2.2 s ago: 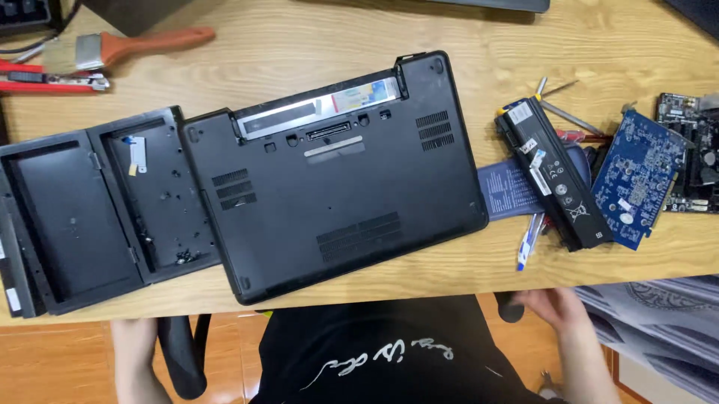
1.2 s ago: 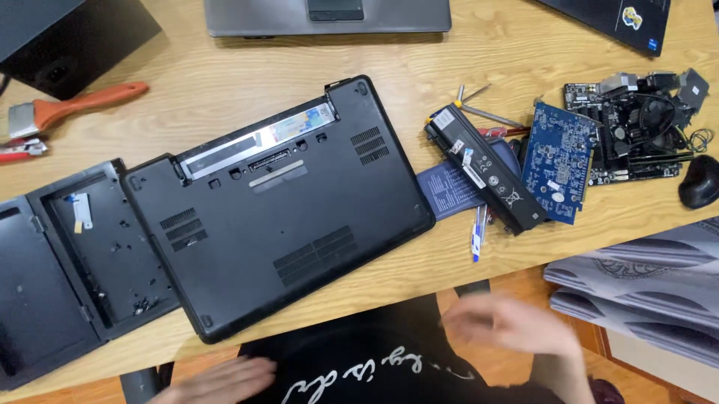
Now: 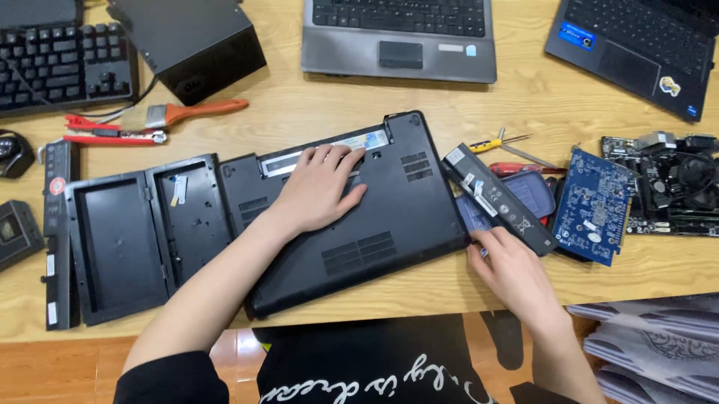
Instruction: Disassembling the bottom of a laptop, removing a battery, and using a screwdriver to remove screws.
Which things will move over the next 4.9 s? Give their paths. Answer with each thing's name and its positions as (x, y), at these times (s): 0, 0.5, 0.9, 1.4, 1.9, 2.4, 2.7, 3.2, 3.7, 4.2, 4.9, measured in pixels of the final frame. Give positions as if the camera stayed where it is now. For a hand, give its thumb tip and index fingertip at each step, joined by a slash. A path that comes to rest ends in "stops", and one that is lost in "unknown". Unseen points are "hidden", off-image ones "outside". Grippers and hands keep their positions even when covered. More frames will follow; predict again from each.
black upside-down laptop: (343, 211) (343, 210) (335, 206) (344, 207) (343, 203) (340, 199) (348, 198) (350, 190) (356, 198) (359, 201) (359, 194)
blue and white pen: (491, 258) (477, 259) (474, 247) (441, 199) (434, 182) (421, 173) (469, 146) (466, 118) (447, 152) (455, 126) (535, 124)
left hand: (363, 190)/(359, 150) (359, 187)/(358, 147) (357, 183)/(357, 145) (360, 188)/(362, 150) (359, 180)/(361, 144) (360, 173)/(352, 134) (362, 175)/(351, 141) (371, 173)/(369, 139) (385, 173)/(386, 139) (363, 187)/(366, 143) (343, 183)/(332, 143)
right hand: (473, 252)/(475, 234) (491, 269)/(481, 249) (471, 249)/(481, 238) (437, 210)/(436, 186) (435, 203)/(436, 178) (443, 193)/(435, 175) (485, 171)/(483, 153) (486, 150)/(487, 128) (456, 166)/(451, 168) (447, 164)/(424, 173) (530, 148)/(536, 135)

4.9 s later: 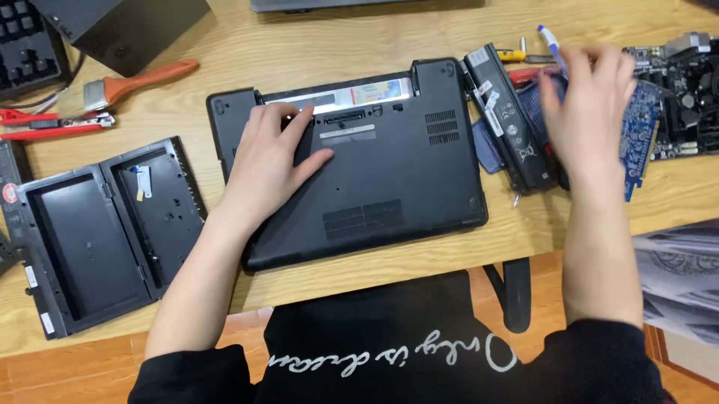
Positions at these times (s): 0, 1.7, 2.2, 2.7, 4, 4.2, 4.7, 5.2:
black upside-down laptop: (348, 163) (340, 176) stops
blue and white pen: (554, 50) hidden hidden hidden (577, 38) stops
yellow-handled screwdriver: (512, 55) hidden hidden (513, 124) (530, 143) (538, 39) (566, 56) (496, 38)
black hinged screw tray: (118, 233) (112, 230) (143, 225) (122, 234) stops
left hand: (328, 154)/(309, 105) (200, 237)/(179, 209) (148, 222)/(126, 204) (167, 221)/(162, 215) (331, 242)/(326, 231) (326, 234)/(322, 237) (324, 235)/(313, 230) (327, 235)/(316, 230)

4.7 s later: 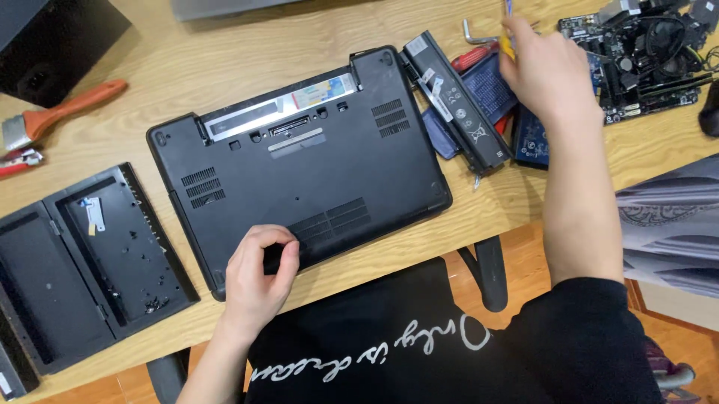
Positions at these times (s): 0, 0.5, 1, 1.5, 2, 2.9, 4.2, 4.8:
black laptop battery with white stickers: (455, 103) (454, 106) (389, 44) (340, 48) (334, 48) stops
yellow-handled screwdriver: (507, 45) (441, 30) stops
open silver laptop: (242, 7) (242, 7) (242, 7) (242, 7) (242, 7) outside outside outside
left hand: (296, 243)/(284, 239) (299, 243)/(287, 238) (312, 249)/(303, 241) (319, 257)/(309, 249) (300, 268)/(292, 261) (254, 244)/(248, 237) outside (320, 113)/(334, 127)
right hand: (499, 56)/(507, 24) (429, 54)/(445, 29) (387, 68)/(362, 9) (328, 76)/(271, 45) (441, 82)/(434, 47) outside unknown

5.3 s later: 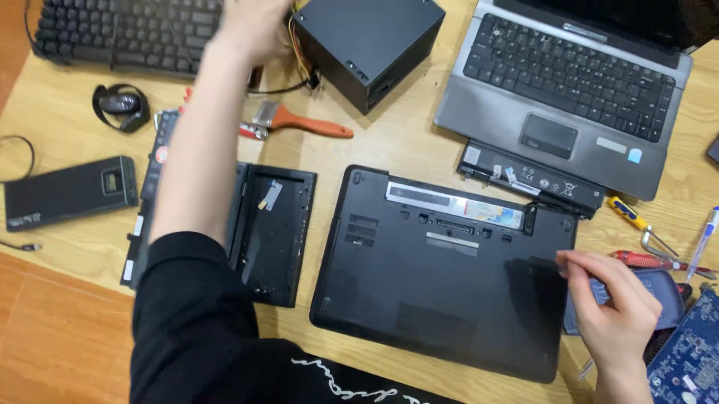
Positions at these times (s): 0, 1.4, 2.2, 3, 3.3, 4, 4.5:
red-handled screwdriver: (643, 260) (643, 260) (643, 260) (643, 260) (613, 276) (533, 318) (529, 310)
black power supply with cables: (368, 45) (436, 12) (417, 32) stops
right hand: (573, 262)/(572, 257) (578, 275)/(578, 262) (503, 326)/(495, 319) (621, 271)/(635, 248) (616, 258)/(625, 235) (598, 339)/(585, 314) (588, 332)/(578, 311)

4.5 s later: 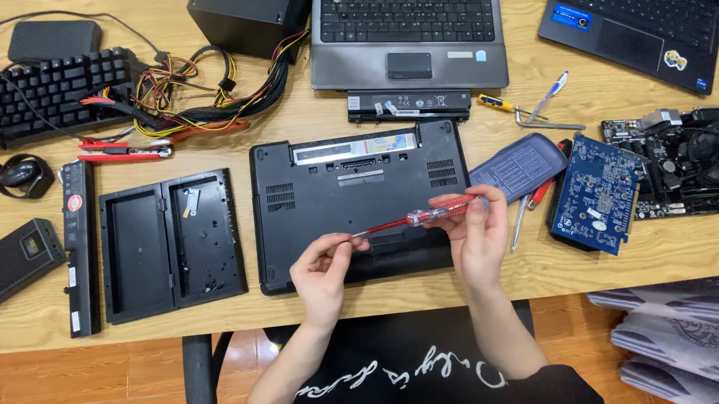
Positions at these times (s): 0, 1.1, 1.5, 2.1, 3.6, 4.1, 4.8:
red-handled screwdriver: (440, 211) (444, 211) (447, 215) (449, 215) (404, 167) (440, 158) (361, 187)
left hand: (347, 244)/(351, 236) (364, 255)/(357, 250) (366, 248)/(356, 244) (362, 246)/(356, 241) (363, 217)/(357, 208) (357, 220)/(355, 208) (351, 219)/(346, 210)
right hand: (479, 201)/(469, 191) (485, 198)/(473, 188) (486, 205)/(479, 192) (486, 219)/(485, 196) (417, 181)/(432, 130) (453, 176)/(473, 130) (370, 201)/(382, 161)

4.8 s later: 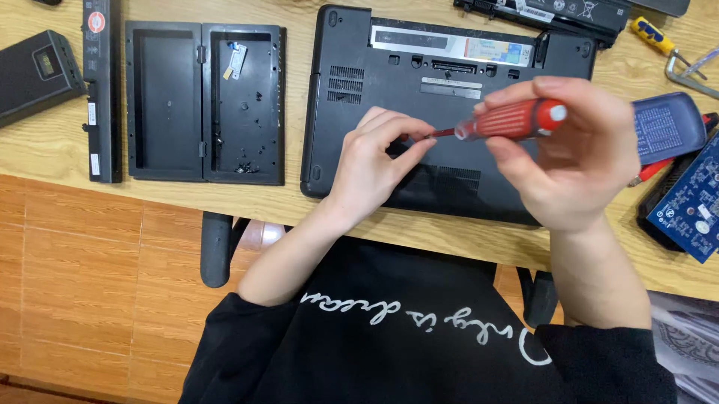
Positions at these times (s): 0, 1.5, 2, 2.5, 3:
red-handled screwdriver: (506, 120) (442, 29) hidden hidden hidden
left hand: (429, 145)/(429, 132) (383, 91)/(379, 81) (335, 17)/(333, 2) (333, 13)/(333, 8) (331, 10)/(333, 4)
right hand: (490, 138)/(548, 87) (462, 55)/(476, 27) unknown

